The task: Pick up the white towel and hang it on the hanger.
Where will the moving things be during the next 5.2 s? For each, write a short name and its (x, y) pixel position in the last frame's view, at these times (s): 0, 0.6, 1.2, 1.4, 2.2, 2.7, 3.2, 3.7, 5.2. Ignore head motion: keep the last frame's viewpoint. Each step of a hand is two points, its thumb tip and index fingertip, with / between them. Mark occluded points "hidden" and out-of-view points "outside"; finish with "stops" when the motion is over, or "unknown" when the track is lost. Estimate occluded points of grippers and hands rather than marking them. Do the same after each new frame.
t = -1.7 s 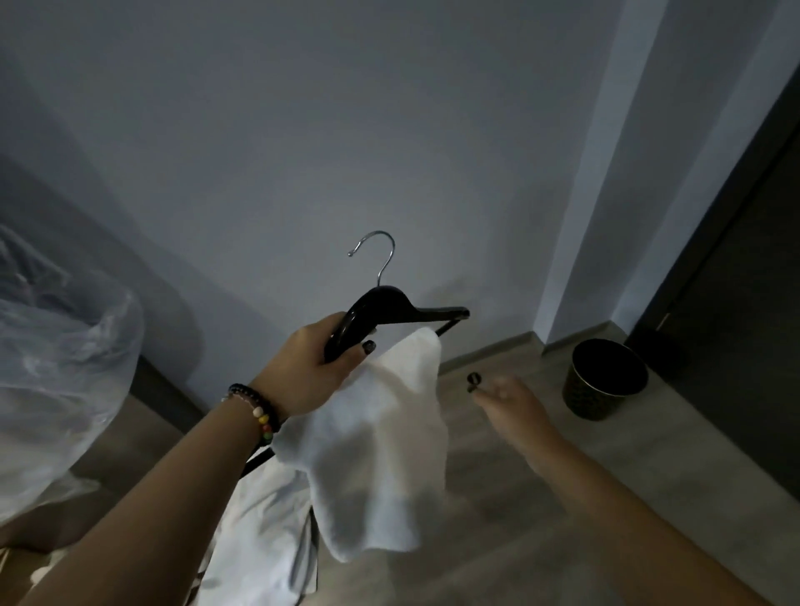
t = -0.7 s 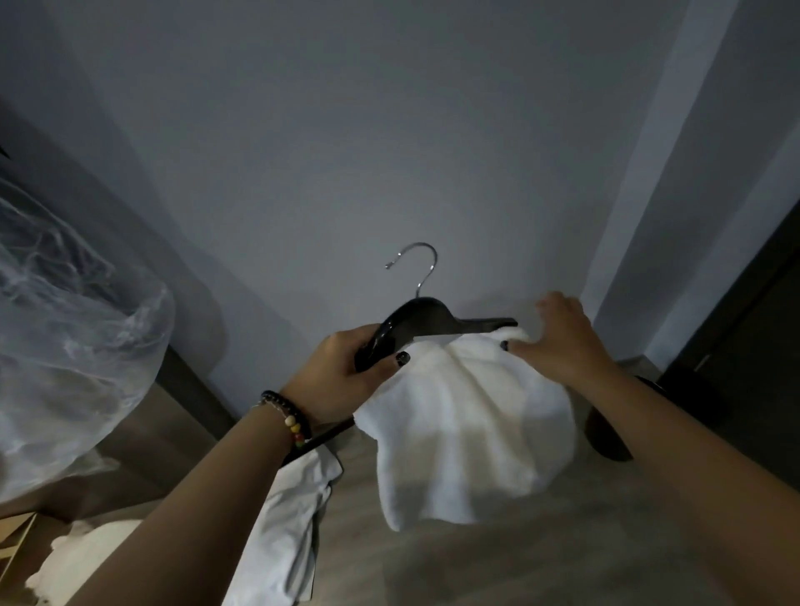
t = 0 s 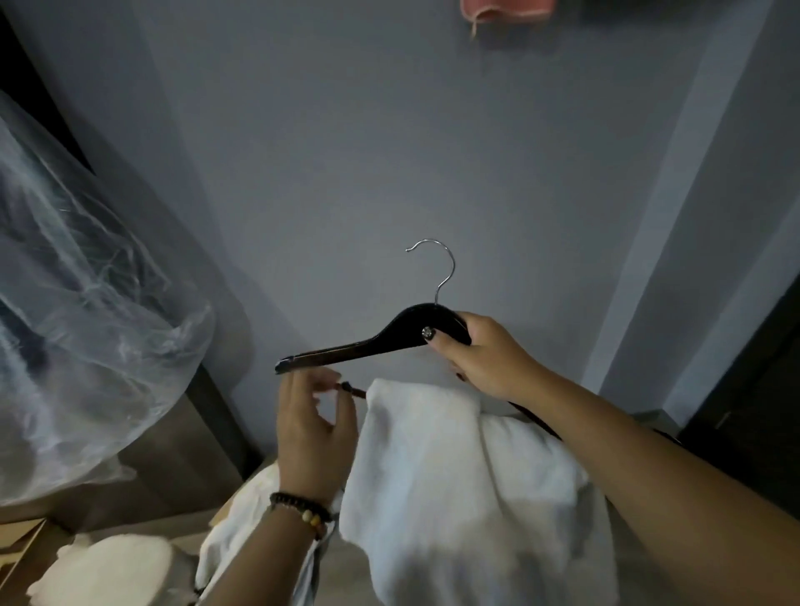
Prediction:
black wooden hanger: (421, 321) (445, 301) (408, 301) (408, 301) (375, 273) (393, 269) (388, 290) (353, 281) (352, 315)
white folded towel: (475, 500) (496, 475) (407, 463) (414, 457) (368, 428) (396, 458) (422, 426) (392, 453) (459, 442)
left hand: (340, 388)/(342, 380) (399, 339)/(401, 352) (334, 364)/(327, 398) (332, 361)/(333, 392) (332, 329)/(322, 317) (369, 320)/(339, 341) (377, 376)/(334, 355) (351, 352)/(304, 365) (354, 411)/(328, 391)
right hand: (424, 329)/(436, 346) (455, 312)/(468, 328) (413, 313)/(441, 328) (415, 312)/(442, 321) (377, 288)/(419, 296) (508, 350)/(520, 366) (521, 312)/(534, 347) (504, 358)/(502, 373) (525, 327)/(524, 349)

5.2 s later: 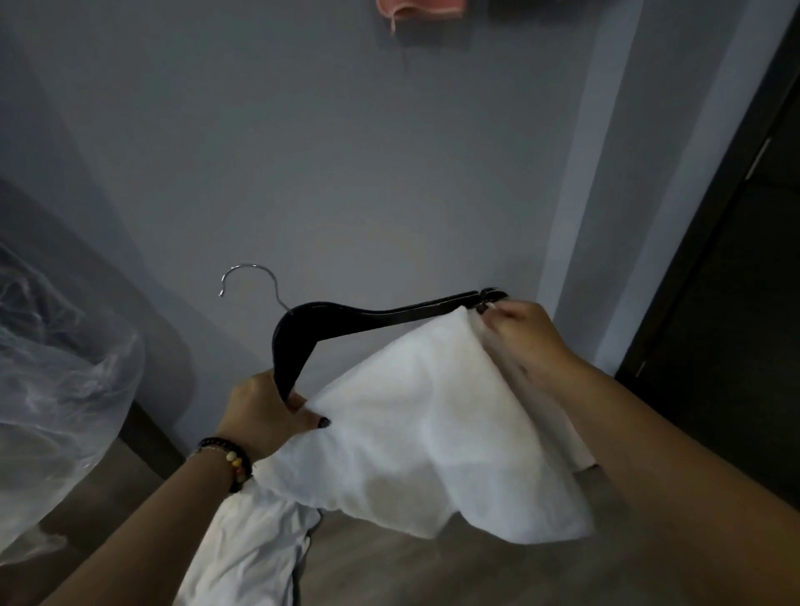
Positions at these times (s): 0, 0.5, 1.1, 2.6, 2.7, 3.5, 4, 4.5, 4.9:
black wooden hanger: (310, 322) (347, 309) (316, 305) (301, 21) outside outside outside outside outside
white folded towel: (435, 431) (414, 454) (390, 427) (369, 305) (376, 295) (298, 273) (264, 279) (298, 286) (306, 250)
left hand: (326, 420)/(296, 405) (333, 420)/(304, 393) (320, 359)/(294, 402) (248, 298)/(247, 288) (240, 282)/(237, 259) (255, 346)/(311, 346) (245, 360)/(255, 365) (273, 379)/(276, 384) (284, 340)/(292, 369)
right hand: (481, 312)/(483, 333) (497, 354)/(499, 365) (458, 349)/(472, 351) (326, 62)/(362, 106) (340, 33)/(376, 78) (263, 19)/(291, 45) (239, 19)/(258, 40) (266, 21)/(285, 44) outside/(292, 6)

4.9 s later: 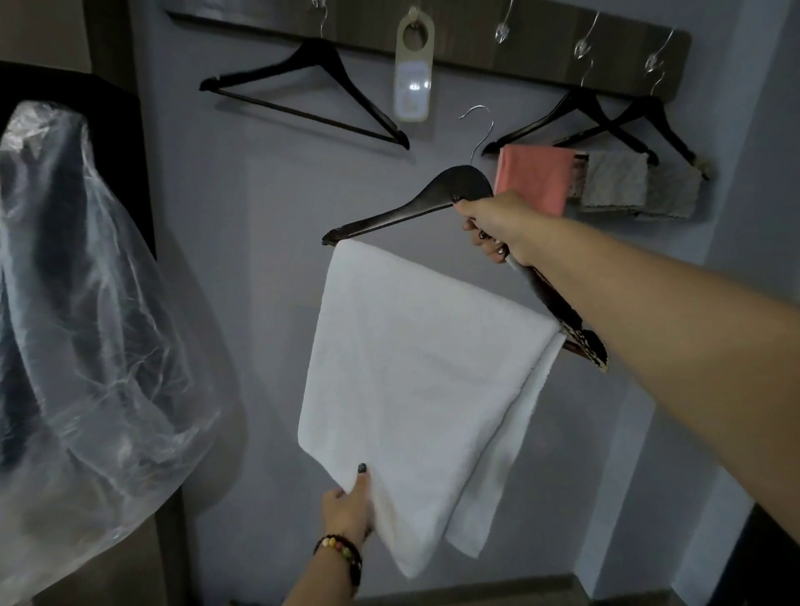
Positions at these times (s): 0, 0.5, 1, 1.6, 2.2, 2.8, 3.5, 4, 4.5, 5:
black wooden hanger: (460, 184) (452, 200) (514, 161) (498, 100) (504, 76) (504, 89) (504, 87) (504, 87) (504, 87) hidden
white folded towel: (412, 381) (448, 397) (486, 335) (466, 239) (480, 201) (476, 211) (483, 225) stops
left hand: (370, 459)/(363, 491) (357, 279)/(322, 244) (458, 199)/(438, 204) (454, 122)/(432, 133) (469, 92)/(450, 102) (466, 106)/(448, 113) (469, 169)/(453, 141) (479, 243)/(462, 204) (491, 381)/(446, 327) outside
right hand: (455, 204)/(468, 225) (453, 218)/(466, 239) (511, 176)/(524, 198) (532, 141)/(538, 149) (534, 112)/(543, 127) (533, 123)/(541, 129) (534, 191)/(543, 163) (546, 264)/(559, 227) (580, 382)/(580, 323) outside/(590, 574)

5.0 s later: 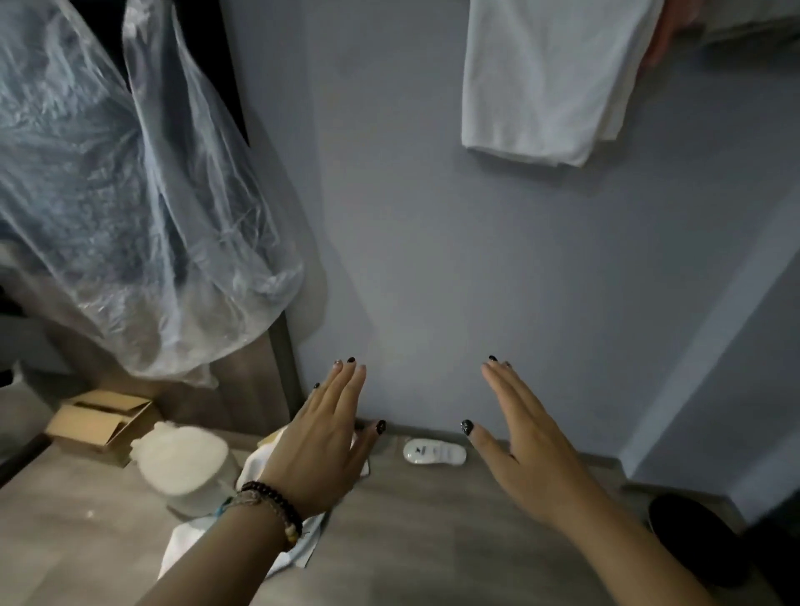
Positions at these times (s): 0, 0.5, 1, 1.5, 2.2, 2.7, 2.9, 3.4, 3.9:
white towel with yellow lettering: (260, 481) (260, 481) (260, 481) (260, 481) (260, 481) (275, 494) (271, 496) (250, 449) (222, 406)
left hand: (378, 420)/(361, 363) (234, 479)/(248, 426) (130, 440)/(145, 403) (104, 397)/(121, 386) (176, 498)/(173, 489) (217, 536)/(203, 543) (223, 531)/(216, 538) (220, 466)/(218, 482) (211, 375)/(215, 384)
right hand: (468, 418)/(482, 353) (309, 471)/(336, 413) (194, 445)/(222, 397) (169, 397)/(194, 371) (198, 494)/(222, 478) (233, 497)/(247, 481) (238, 502)/(252, 487) (220, 489)/(241, 473) (213, 399)/(232, 385)

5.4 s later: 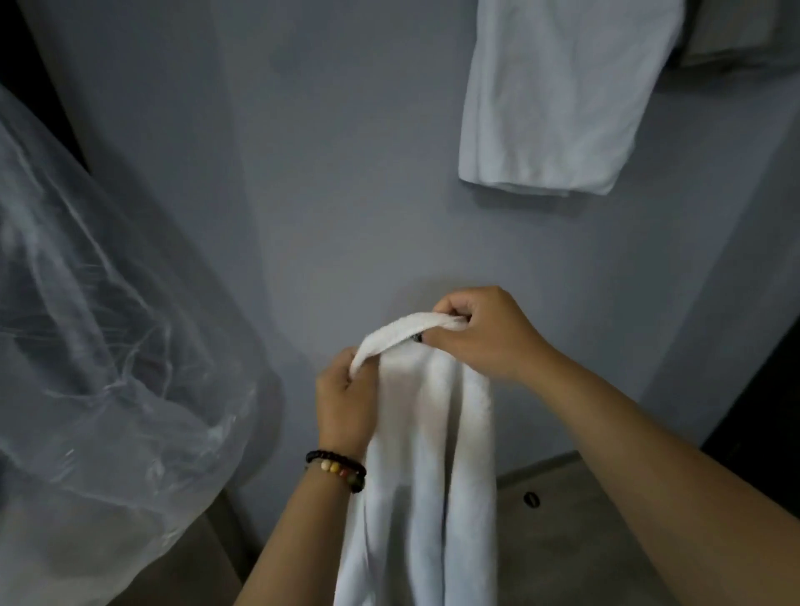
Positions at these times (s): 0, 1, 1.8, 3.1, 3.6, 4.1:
white towel with yellow lettering: (422, 462) (519, 444) (455, 474) (465, 437) (457, 459) (492, 431)
left hand: (371, 356)/(375, 380) (483, 338)/(496, 353) (416, 312)/(426, 336) (399, 351)/(400, 347) (461, 341)/(472, 344) (452, 399)/(454, 436)
right hand: (419, 332)/(435, 336) (513, 337)/(525, 325) (497, 413)/(505, 429) (564, 332)/(573, 312) (467, 362)/(487, 361) (540, 304)/(556, 318)

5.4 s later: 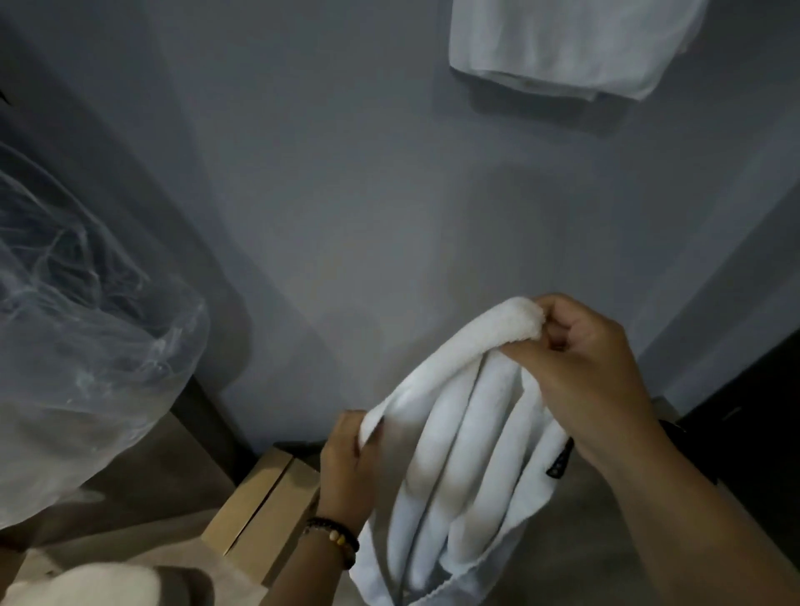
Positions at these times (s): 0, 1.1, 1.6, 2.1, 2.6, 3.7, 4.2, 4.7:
white towel with yellow lettering: (456, 456) (450, 455) (480, 439) (455, 491) (439, 454) (454, 458) (466, 440) (462, 486)
left hand: (377, 420)/(381, 437) (375, 409)/(385, 420) (401, 390)/(413, 402) (443, 371)/(444, 366) (364, 444)/(365, 451) (427, 449)/(415, 439) (388, 384)/(400, 386) (433, 394)/(440, 373)
right hand: (499, 326)/(507, 336) (463, 345)/(465, 348) (522, 325)/(529, 331) (437, 384)/(459, 386) (500, 311)/(529, 345) (482, 365)/(480, 354) (514, 394)/(512, 404) (513, 399)/(511, 391)

